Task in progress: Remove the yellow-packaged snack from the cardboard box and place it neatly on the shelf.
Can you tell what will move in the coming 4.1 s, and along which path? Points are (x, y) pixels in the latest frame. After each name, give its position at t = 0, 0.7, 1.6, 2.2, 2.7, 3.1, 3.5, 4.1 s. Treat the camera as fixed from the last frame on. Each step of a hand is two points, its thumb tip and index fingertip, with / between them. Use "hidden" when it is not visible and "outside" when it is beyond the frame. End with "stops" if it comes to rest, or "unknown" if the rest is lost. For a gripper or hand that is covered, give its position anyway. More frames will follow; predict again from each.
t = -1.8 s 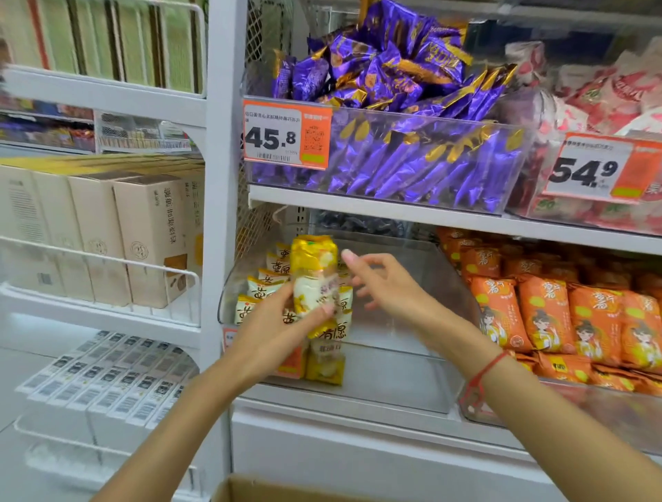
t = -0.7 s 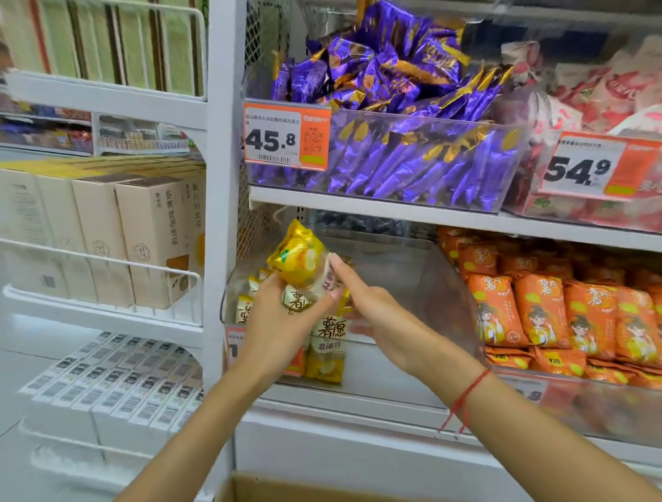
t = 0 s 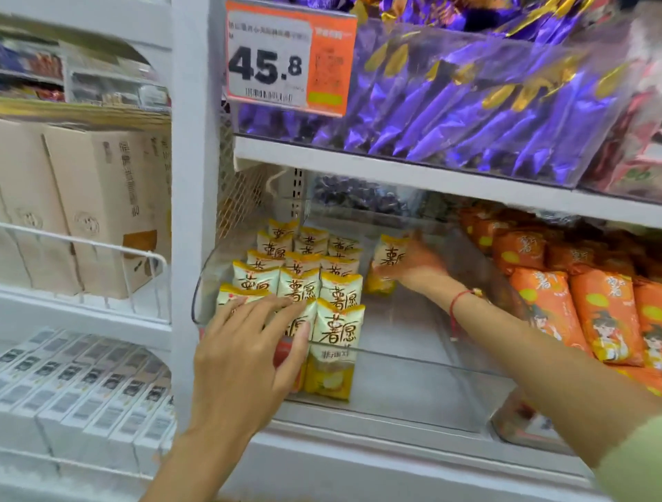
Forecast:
yellow and white snack packet: (387, 265) (371, 261) stops
yellow and white snack packet: hidden hidden outside outside outside outside (392, 455) (326, 260)
yellow and white snack packet: hidden hidden outside outside outside (417, 492) (455, 440) (412, 256)
left hand: (304, 319)/(300, 308) (301, 317)/(298, 305) outside outside outside outside outside/(366, 413) (354, 278)/(321, 251)
right hand: (365, 271)/(394, 255) (366, 264)/(385, 265) outside outside outside (437, 490)/(404, 494) outside/(421, 446) (400, 270)/(408, 258)

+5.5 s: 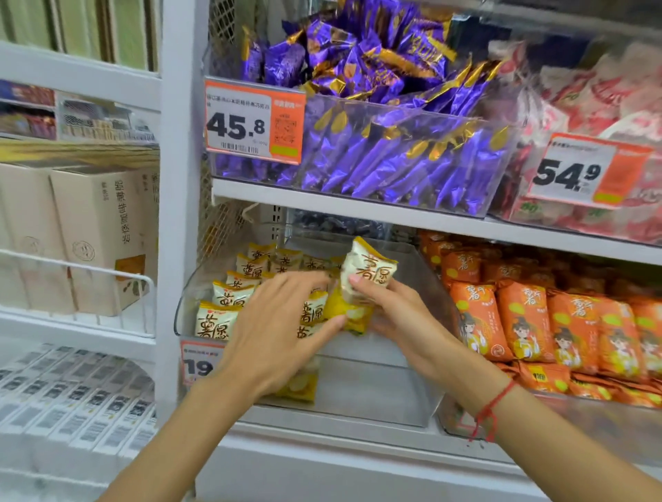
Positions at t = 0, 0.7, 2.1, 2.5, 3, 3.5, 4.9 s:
yellow and white snack packet: (359, 285) (341, 311) (341, 299) stops
yellow and white snack packet: hidden hidden outside outside (278, 481) (265, 321) (370, 299)
yellow and white snack packet: hidden hidden outside outside (374, 479) (382, 301) (343, 315)
left hand: (345, 316)/(332, 282) (313, 323)/(312, 311) outside outside (274, 460)/(283, 441) (256, 296)/(262, 286) (355, 334)/(347, 276)
right hand: (348, 281)/(344, 276) (332, 311)/(347, 308) outside outside outside/(379, 438) (374, 316)/(402, 269) (371, 290)/(386, 277)

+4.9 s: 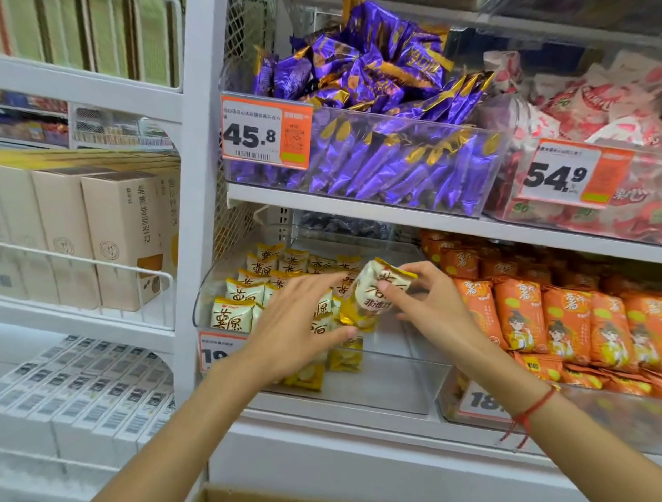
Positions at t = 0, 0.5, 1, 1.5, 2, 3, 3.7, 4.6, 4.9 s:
yellow and white snack packet: (372, 294) (344, 355) stops
yellow and white snack packet: hidden hidden hidden hidden hidden outside outside outside (299, 420)
yellow and white snack packet: hidden hidden hidden hidden hidden outside outside outside (386, 394)
left hand: (359, 326)/(351, 273) (315, 324)/(315, 323) (311, 322)/(318, 321) (309, 320)/(314, 323) (307, 320)/(314, 324) outside outside (321, 483)/(313, 471) (300, 378)/(298, 351)
right hand: (373, 286)/(388, 274) (335, 339)/(353, 333) (338, 328)/(341, 287) (335, 316)/(336, 282) (332, 279)/(337, 265) outside outside outside (373, 415)/(378, 367)

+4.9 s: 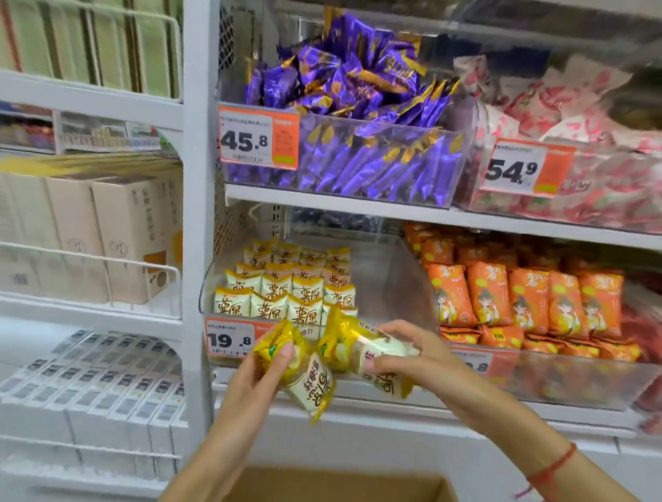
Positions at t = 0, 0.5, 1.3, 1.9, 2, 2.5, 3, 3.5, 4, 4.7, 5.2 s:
yellow and white snack packet: (297, 367) (309, 260) (310, 266) (318, 266) (337, 259) (315, 252) (318, 260) (311, 253) stops
yellow and white snack packet: (367, 352) (370, 263) (361, 266) (364, 296) (364, 296) (362, 301) (361, 285) (362, 269) stops
left hand: (296, 344)/(294, 326) (311, 247)/(310, 252) (306, 248)/(310, 252) (308, 250)/(307, 249) (319, 249)/(321, 243) (294, 243)/(296, 240) stops
right hand: (359, 373)/(363, 337) (381, 272)/(378, 240) (361, 274)/(363, 241) (365, 283)/(361, 273) (365, 288)/(363, 278) (366, 301)/(363, 282) (364, 283)/(362, 281) (361, 257)/(368, 267) (347, 258)/(366, 263) (355, 259)/(370, 266) (345, 259)/(367, 269)

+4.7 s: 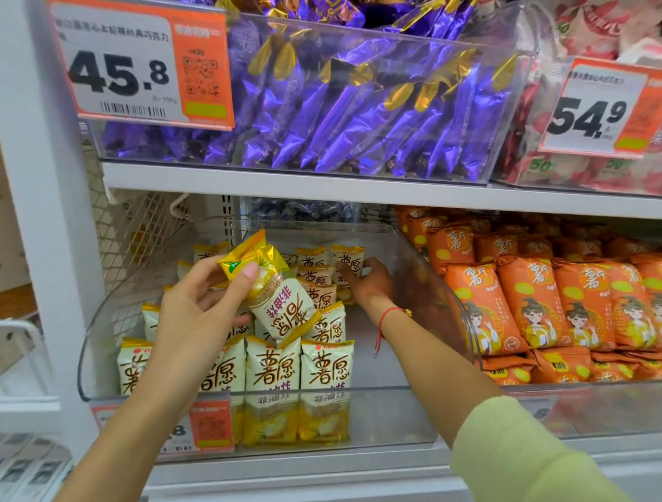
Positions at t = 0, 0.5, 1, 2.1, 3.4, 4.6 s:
yellow and white snack packet: (271, 289) (271, 288) (286, 254) (347, 287) (351, 296) hidden
yellow and white snack packet: (348, 271) (344, 272) hidden (343, 254) stops
left hand: (249, 266)/(253, 254) (247, 262)/(247, 253) (239, 253)/(251, 255) (298, 335)/(298, 325) (294, 331)/(291, 323) outside
right hand: (336, 261)/(355, 267) (323, 264)/(351, 270) (316, 264)/(340, 278) (334, 296)/(349, 286) (347, 285)/(372, 283) outside

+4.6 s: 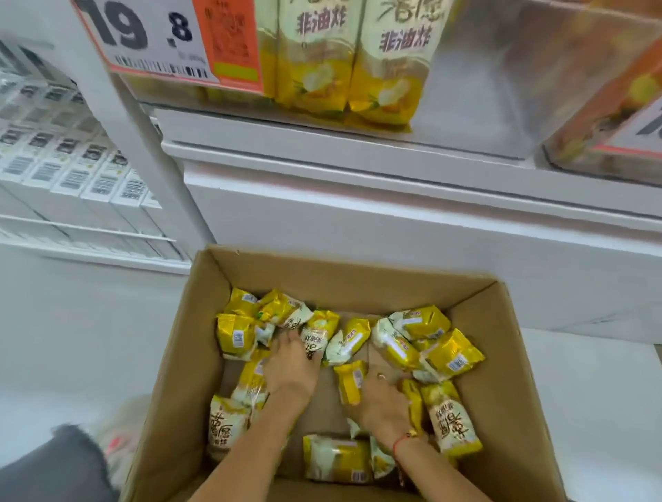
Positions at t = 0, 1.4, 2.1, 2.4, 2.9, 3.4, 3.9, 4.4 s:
yellow and white snack packet: (295, 347) outside outside outside outside (467, 7) outside outside
yellow and white snack packet: (354, 393) hidden outside outside outside stops

